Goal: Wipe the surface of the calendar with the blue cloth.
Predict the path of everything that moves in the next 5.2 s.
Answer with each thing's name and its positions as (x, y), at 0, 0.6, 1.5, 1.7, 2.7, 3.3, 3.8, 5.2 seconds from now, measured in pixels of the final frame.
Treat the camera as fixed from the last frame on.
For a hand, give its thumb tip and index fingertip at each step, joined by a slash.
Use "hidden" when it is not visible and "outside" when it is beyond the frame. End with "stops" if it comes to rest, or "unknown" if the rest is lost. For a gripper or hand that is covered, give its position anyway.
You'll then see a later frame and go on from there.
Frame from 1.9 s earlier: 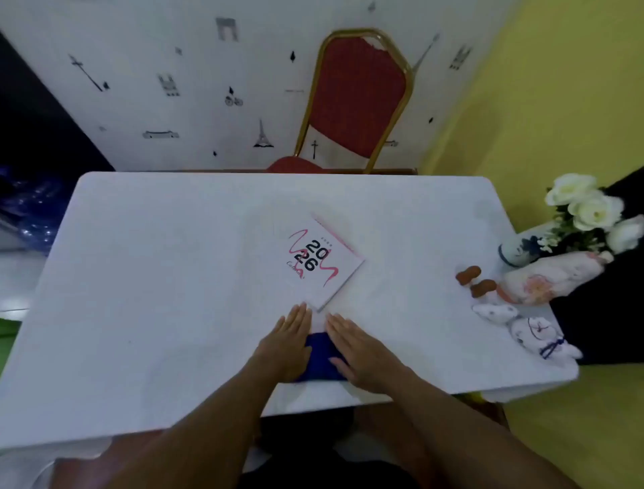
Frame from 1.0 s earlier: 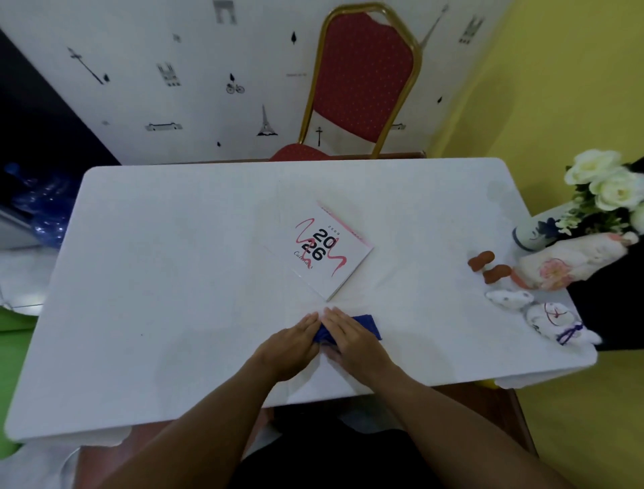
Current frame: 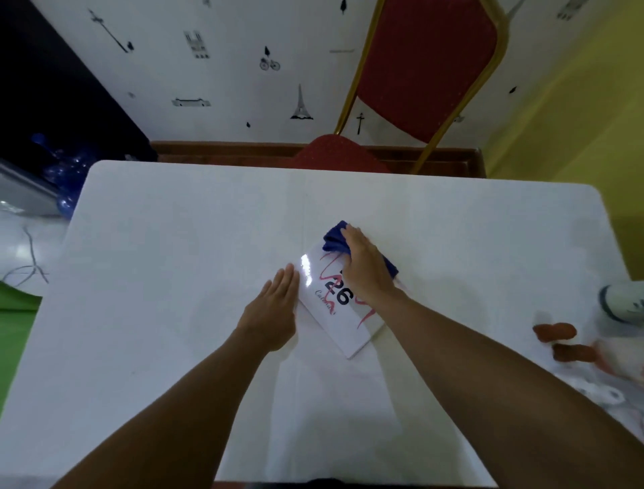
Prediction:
folded blue cloth: (357, 252) (346, 298) (364, 278) (345, 295) (364, 282) (365, 285) (352, 324) (331, 320)
left hand: (288, 306)/(293, 268) (283, 308)/(292, 267) (277, 308)/(293, 268) stops
right hand: (349, 255)/(346, 227) (341, 316)/(319, 291) (350, 287)/(337, 261) (329, 305)/(317, 276) (345, 289)/(337, 263) (346, 294)/(337, 268) (332, 335)/(324, 304) (338, 322)/(330, 309)

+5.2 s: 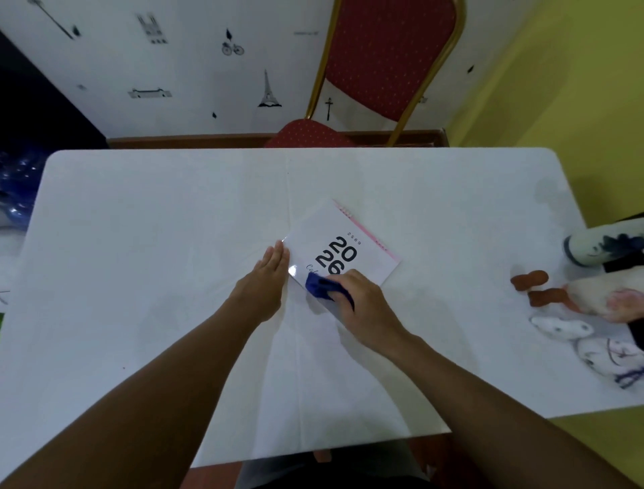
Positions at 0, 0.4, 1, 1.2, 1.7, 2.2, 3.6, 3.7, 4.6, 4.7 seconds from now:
folded blue cloth: (328, 288) (340, 277) (340, 236) (335, 272) (338, 226) (358, 272) (332, 245) (336, 279) (342, 308) (344, 316)
left hand: (267, 285)/(283, 243) (271, 287)/(283, 244) (273, 285)/(284, 243) (272, 283)/(283, 243) (276, 285)/(284, 244) (271, 286)/(283, 244) (274, 288)/(283, 245) (273, 286)/(283, 245) (286, 304)/(288, 253) (303, 331)/(303, 275)
right hand: (335, 290)/(326, 279) (340, 264)/(341, 236) (323, 243)/(318, 217) (320, 290)/(309, 263) (323, 238)/(315, 212) (343, 278)/(334, 251) (317, 261)/(308, 235) (320, 294)/(307, 268) (338, 324)/(318, 302) (341, 333)/(319, 310)

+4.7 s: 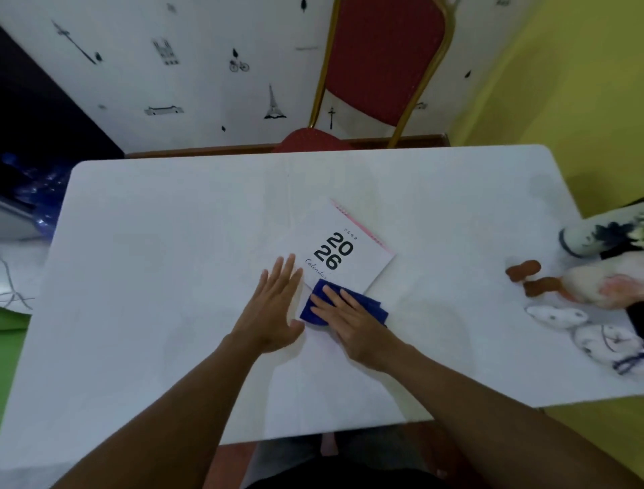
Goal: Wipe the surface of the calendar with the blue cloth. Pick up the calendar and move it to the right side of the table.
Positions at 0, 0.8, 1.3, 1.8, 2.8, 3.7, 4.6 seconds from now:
folded blue cloth: (342, 309) (334, 348) (332, 352) (335, 356) stops
white 2026 desk calendar: (335, 253) (335, 253) (335, 253) (336, 257) (330, 256) (332, 230) (336, 245)
left hand: (301, 321)/(301, 268) (322, 398)/(316, 347) (309, 355)/(317, 339) (283, 271)/(283, 245) (294, 259)/(289, 246) (300, 243)/(283, 218) (281, 276)/(288, 241)
right hand: (339, 324)/(317, 301) (353, 387)/(338, 358) (364, 360)/(356, 336) (367, 293)/(376, 291) (382, 276)/(374, 246) (375, 256)/(387, 219) (394, 277)/(374, 253)

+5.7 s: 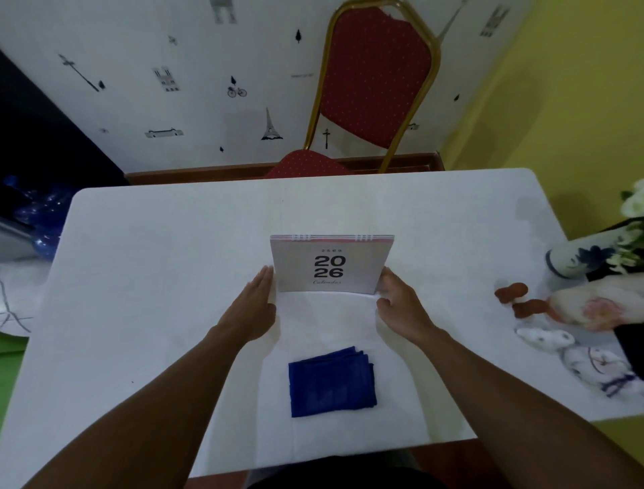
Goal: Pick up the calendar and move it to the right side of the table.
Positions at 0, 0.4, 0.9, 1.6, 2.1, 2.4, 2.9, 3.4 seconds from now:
white 2026 desk calendar: (330, 264) (330, 265) (371, 252) (518, 217) (522, 233) (525, 233) (531, 235) (533, 234)
left hand: (279, 302)/(278, 263) (296, 298)/(278, 248) (334, 275)/(332, 227) (478, 222)/(485, 178) (485, 235)/(493, 193) (485, 241)/(506, 198) (495, 241)/(506, 200) (507, 237)/(510, 200)
right hand: (389, 302)/(371, 265) (379, 306)/(379, 261) (409, 295)/(416, 255) (534, 271)/(566, 243) (536, 284)/(564, 264) (538, 282)/(573, 259) stops

